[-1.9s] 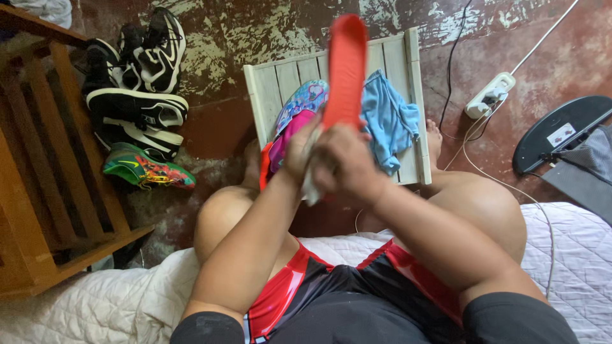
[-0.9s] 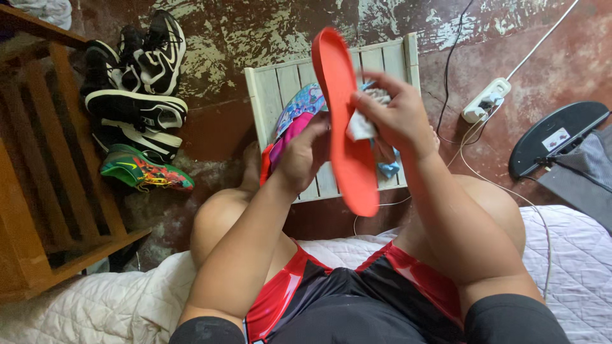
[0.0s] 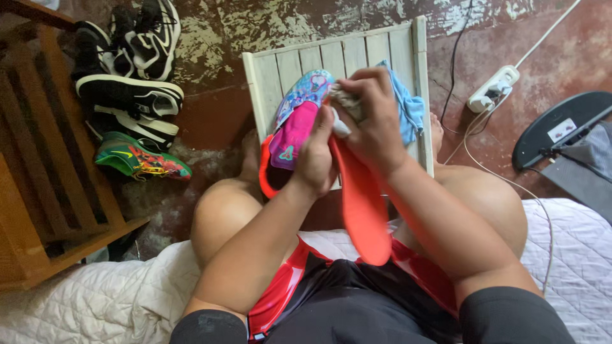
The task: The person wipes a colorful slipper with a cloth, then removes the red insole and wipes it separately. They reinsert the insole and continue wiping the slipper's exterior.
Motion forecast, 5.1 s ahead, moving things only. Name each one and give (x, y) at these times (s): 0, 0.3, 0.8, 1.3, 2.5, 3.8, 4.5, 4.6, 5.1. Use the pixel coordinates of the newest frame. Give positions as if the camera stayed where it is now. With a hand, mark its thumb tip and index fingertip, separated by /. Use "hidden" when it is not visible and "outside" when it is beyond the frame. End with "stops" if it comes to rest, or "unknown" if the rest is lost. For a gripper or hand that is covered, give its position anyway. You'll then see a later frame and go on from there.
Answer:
red insole: (358, 182) (328, 174) (329, 170) (324, 170) (304, 182) (329, 172) (328, 172) (323, 166) (322, 171)
white wiping cloth: (342, 105) (315, 145) (327, 136) (324, 125) (317, 131) (359, 104) (357, 102) (352, 106) (341, 97)
left hand: (319, 109)/(343, 94) (290, 94)/(342, 100) (300, 95)/(338, 103) (299, 99)/(330, 96) (320, 92)/(351, 97) (324, 104)/(341, 94) (321, 110)/(328, 95) (316, 108)/(315, 87) (310, 99)/(332, 96)
right hand: (332, 109)/(340, 88) (322, 150)/(318, 122) (331, 133)/(333, 115) (328, 130)/(329, 113) (331, 146)/(327, 130) (345, 101)/(355, 100) (343, 103)/(345, 100) (328, 119)/(330, 115) (337, 109)/(340, 98)

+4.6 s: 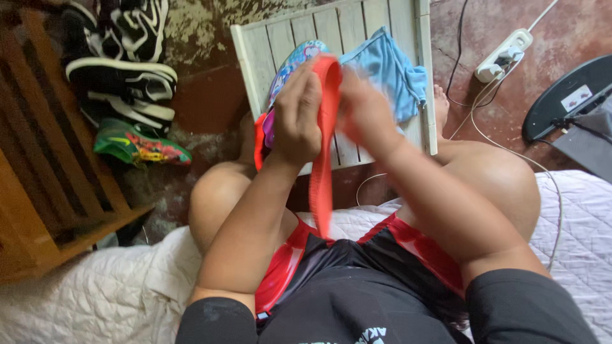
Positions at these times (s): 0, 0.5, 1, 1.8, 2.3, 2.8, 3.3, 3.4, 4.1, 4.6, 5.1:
red insole: (322, 148) (322, 153) (323, 159) (322, 163) (316, 172) (315, 172) (323, 172) (319, 171) (340, 166) (328, 146) (314, 147)
white wiping cloth: (352, 81) (339, 72) (349, 92) (335, 96) (333, 78) (328, 122) (350, 89) (333, 120) (351, 98) (363, 93) (315, 116)
left hand: (313, 84)/(311, 61) (306, 75)/(330, 70) (320, 90)/(320, 65) (300, 73)/(333, 70) (304, 80)/(322, 74) (306, 90)/(323, 80) (308, 83)/(335, 75) (309, 81)/(340, 75) (316, 97)/(329, 79) (293, 89)/(316, 63) (269, 77)/(295, 56)
right hand: (326, 96)/(328, 91) (335, 85)/(338, 73) (334, 92)/(337, 82) (324, 105)/(335, 96) (322, 101)/(332, 97) (323, 104)/(332, 96) (328, 96)/(339, 87) (326, 101)/(338, 93) (333, 89)/(347, 88) (346, 84)/(356, 79) (317, 124)/(326, 117)

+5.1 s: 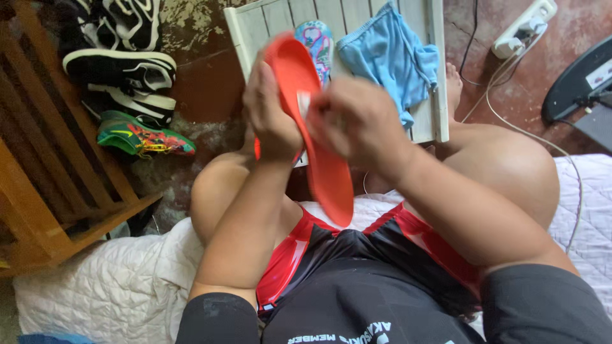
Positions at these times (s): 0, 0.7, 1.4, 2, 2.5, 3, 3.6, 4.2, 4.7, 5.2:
red insole: (312, 139) (291, 116) (311, 101) (353, 71) (343, 32) (372, 32) (355, 88) (379, 33) (383, 31) (391, 38)
white wiping cloth: (308, 107) (363, 112) (354, 116) (454, 23) (356, 64) (332, 88) (352, 55) (329, 95) (330, 82) (335, 84)
left hand: (260, 70)/(286, 45) (213, 38)/(256, 18) (280, 58)/(269, 33) (326, 106)/(330, 86) (338, 115)/(333, 72) (344, 112)/(348, 88) (351, 109)/(352, 91) (349, 105)/(348, 102) (312, 81)/(345, 74) (311, 89)/(337, 93)
right hand: (311, 115)/(319, 108) (356, 109)/(359, 105) (332, 138)/(345, 116) outside (338, 95)/(343, 79) (349, 79)/(358, 70) (353, 52)/(364, 49) (336, 90)/(352, 84) (336, 80)/(350, 81) (337, 89)/(351, 91)

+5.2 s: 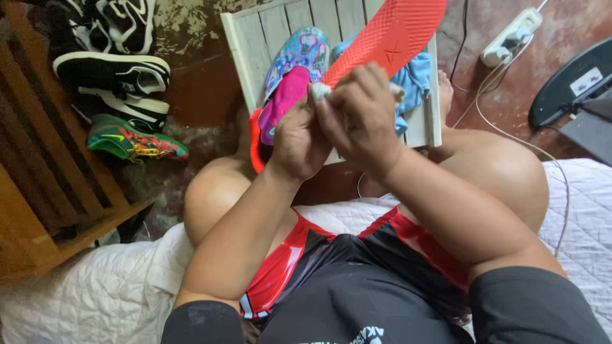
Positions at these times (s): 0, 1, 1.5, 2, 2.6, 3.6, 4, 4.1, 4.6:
red insole: (379, 50) (321, 33) (274, 50) (365, 67) (320, 52) (347, 94) (359, 91) (348, 89) (368, 84)
white wiping cloth: (325, 94) (387, 41) (325, 94) (410, 34) (298, 130) (382, 80) (421, 62) (393, 76) (428, 30)
left hand: (302, 99)/(328, 102) (265, 68)/(302, 48) (264, 51)/(276, 42) (342, 79)/(347, 79) (293, 79)/(313, 74) (319, 94)/(349, 101) (322, 102)/(351, 106) (313, 102)/(341, 104) (334, 125)/(352, 102)
right hand: (327, 98)/(341, 100) (409, 5)/outside (301, 101)/(322, 59) (374, 28)/(394, 13) (297, 136)/(307, 118) (356, 83)/(373, 80) (396, 74)/(415, 59) (389, 84)/(404, 71) (414, 24)/(421, 20)

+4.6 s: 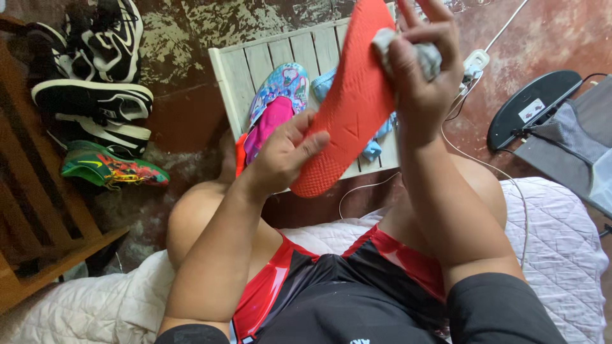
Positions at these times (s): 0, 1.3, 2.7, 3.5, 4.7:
red insole: (356, 99) (275, 107) (328, 137) (336, 147) (342, 109)
white wiping cloth: (409, 54) (301, 87) (320, 50) (327, 88) (339, 62)
left hand: (325, 137)/(341, 116) (260, 89)/(287, 73) (329, 118)/(321, 78) (338, 151)/(339, 117) (342, 134)/(347, 106)
right hand: (397, 48)/(403, 45) (302, 127)/(286, 105) (333, 77)/(318, 41) (320, 93)/(319, 80) (345, 63)/(330, 52)

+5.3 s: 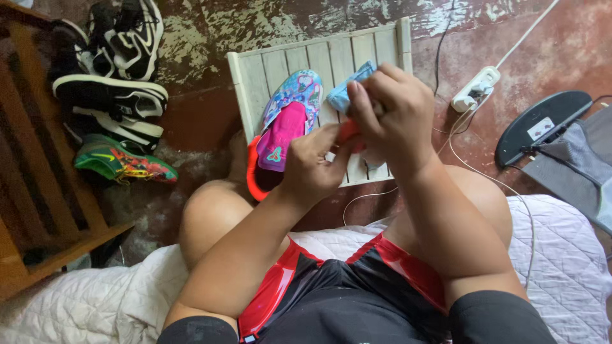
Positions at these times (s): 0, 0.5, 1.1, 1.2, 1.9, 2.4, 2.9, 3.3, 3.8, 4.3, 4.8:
red insole: (348, 132) (363, 139) (340, 184) (345, 183) (290, 165) (323, 227) (336, 222) (357, 196) (326, 214) (301, 170) (299, 140)
white wiping cloth: (373, 153) (368, 111) (342, 168) (353, 161) (301, 192) (292, 184) (302, 194) (343, 136) (302, 174) (277, 200) (302, 188)
left hand: (356, 141)/(356, 129) (356, 154)/(355, 152) (337, 200)/(338, 192) (333, 205)/(338, 193) (261, 114)/(261, 110) (301, 120)/(320, 112) (290, 117)/(305, 125) (335, 114)/(349, 118) (318, 111)/(334, 114) (283, 114)/(300, 111) (260, 80)/(272, 80)
right hand: (351, 87)/(363, 98) (375, 84)/(365, 99) (338, 145)/(339, 149) (359, 123)/(356, 131) (313, 189)/(313, 178) (306, 171)/(304, 136) (320, 192)/(309, 174) (321, 124)/(335, 109) (322, 145)/(316, 143) (294, 185)/(297, 183) (323, 181)/(319, 175)

